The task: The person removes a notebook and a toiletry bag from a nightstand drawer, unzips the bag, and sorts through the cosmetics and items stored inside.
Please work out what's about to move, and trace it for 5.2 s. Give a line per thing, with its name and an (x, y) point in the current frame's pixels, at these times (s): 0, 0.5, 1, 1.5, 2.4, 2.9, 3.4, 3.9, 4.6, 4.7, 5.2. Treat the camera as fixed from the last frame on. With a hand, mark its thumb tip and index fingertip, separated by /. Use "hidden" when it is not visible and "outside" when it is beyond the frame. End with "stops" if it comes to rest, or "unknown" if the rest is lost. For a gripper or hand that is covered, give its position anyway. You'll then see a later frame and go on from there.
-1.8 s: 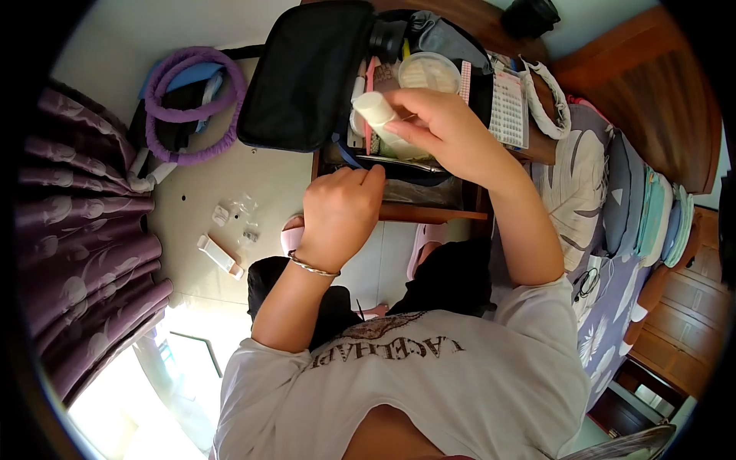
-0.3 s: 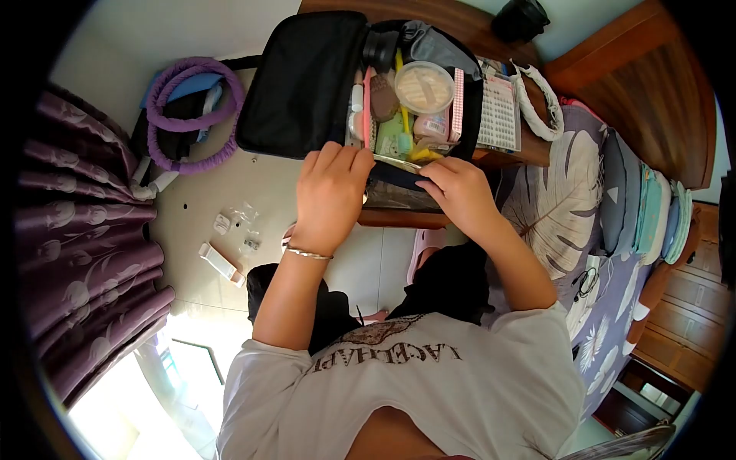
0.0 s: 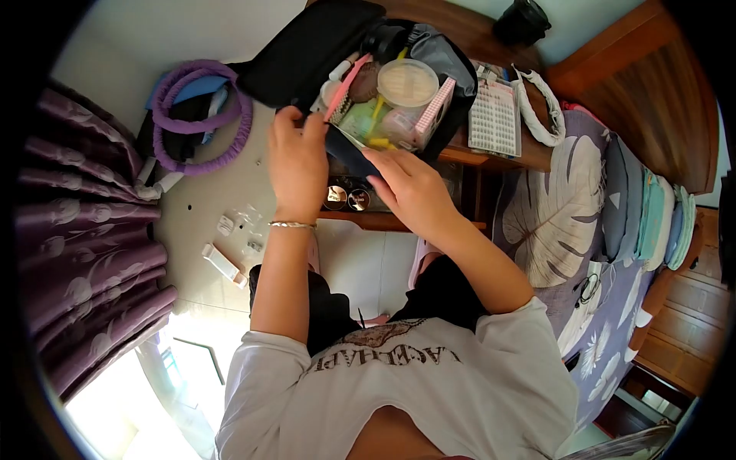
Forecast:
dark toiletry bag: (385, 103) (378, 101) (376, 100) (372, 94) (350, 92) (356, 95) (345, 97) (345, 97) (360, 96) (360, 96) (354, 97)
slim pink comb: (346, 87) (346, 87) (346, 87) (346, 87) (338, 105) (332, 131) (338, 126) (349, 134) (320, 110) (321, 111) (339, 110)
flat pink checkered box: (435, 106) (423, 119) (421, 115) (422, 120) (391, 104) stops
left hand: (322, 129)/(317, 115) (357, 140)/(294, 106) (363, 170)/(339, 117) (360, 164)/(338, 125) (317, 161)/(318, 148) (321, 162)/(321, 156) (306, 130)/(304, 112) (315, 127)/(322, 120) (329, 137)/(300, 127) (329, 138)/(301, 119) (319, 134)/(315, 99)
right hand: (378, 177)/(370, 162) (440, 127)/(431, 112) (426, 141)/(427, 118) (441, 120)/(432, 103) (342, 106)/(343, 104) (350, 146)/(349, 138) (391, 155)/(383, 143) (385, 147)/(375, 132) (355, 131)/(339, 111) (358, 127)/(344, 112) (385, 113)/(374, 102)

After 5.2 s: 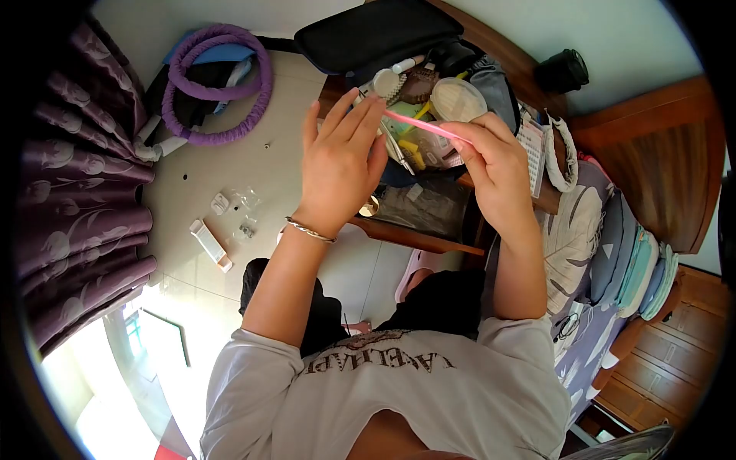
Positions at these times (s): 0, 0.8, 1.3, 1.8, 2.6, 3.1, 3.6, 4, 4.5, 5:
dark toiletry bag: (428, 113) (430, 111) (429, 113) (437, 106) (441, 102) (428, 104) stops
slim pink comb: (423, 125) (378, 117) (376, 109) stops
round clear plastic container: (458, 101) (458, 101) (458, 101) (455, 99) (407, 114) (517, 86) (458, 113) (450, 107) (449, 103) (436, 114)
left hand: (378, 139)/(386, 102) (382, 146)/(371, 160) (382, 142)/(373, 150) (420, 174)/(422, 156) (402, 139)/(401, 104) (432, 176)/(429, 143) (440, 183)/(414, 155) (440, 186)/(422, 147) (437, 184)/(424, 149) (432, 175)/(418, 156)
right hand: (459, 139)/(450, 126) (403, 147)/(392, 119) (507, 114)/(507, 101) (453, 122)/(463, 77) (409, 139)/(400, 94) (506, 108)/(520, 68) (459, 137)/(458, 100) (447, 136)/(455, 91) (446, 127)/(460, 89) (452, 148)/(457, 117)

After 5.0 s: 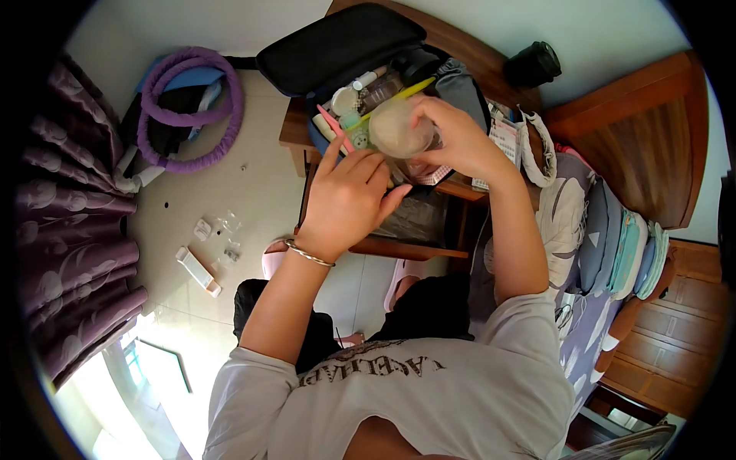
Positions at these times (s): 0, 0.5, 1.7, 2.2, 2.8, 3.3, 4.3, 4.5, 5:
round clear plastic container: (400, 128) (383, 131) (390, 134) (389, 134) (387, 137) (384, 137) stops
flat pink checkered box: (435, 175) hidden (438, 153) (447, 177) (453, 164) stops
grey drawstring pouch: (459, 87) (459, 87) (459, 87) (459, 87) (459, 106) (471, 102) (484, 274) (484, 334) (405, 434)
left hand: (400, 191)/(385, 174) (401, 207)/(385, 189) (408, 188)/(419, 150) (414, 200)/(422, 149) (410, 198)/(428, 150) (404, 200)/(422, 149) (453, 315)/(478, 242) (451, 355)/(473, 286) (372, 444)/(406, 394)
right hand: (420, 160)/(422, 128) (410, 155)/(381, 115) (460, 149)/(453, 129) (467, 184)/(468, 150) (441, 64)/(462, 51) (487, 69)/(495, 70) (541, 259)/(545, 241) (538, 345)/(548, 346) outside

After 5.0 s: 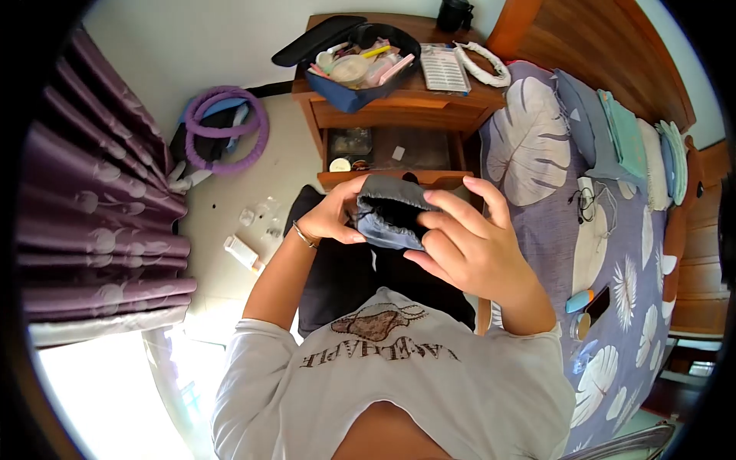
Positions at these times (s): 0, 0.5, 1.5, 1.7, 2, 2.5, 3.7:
grey drawstring pouch: (391, 213) (372, 248) (385, 254) (389, 256) (392, 236) (377, 223) (394, 237)
black folded item: hidden hidden hidden hidden hidden (441, 228) (420, 230)
left hand: (362, 237)/(389, 183) (366, 265)/(354, 234) (346, 237)/(347, 241) (341, 236)/(345, 232) (340, 210)/(343, 224) (306, 195)/(311, 201) (399, 275)/(414, 208)
right hand: (423, 253)/(435, 242) (402, 259)/(405, 242) (413, 257)/(412, 258) (413, 255)/(409, 248) (421, 241)/(418, 222) (438, 233)/(443, 230) (433, 250)/(430, 223)

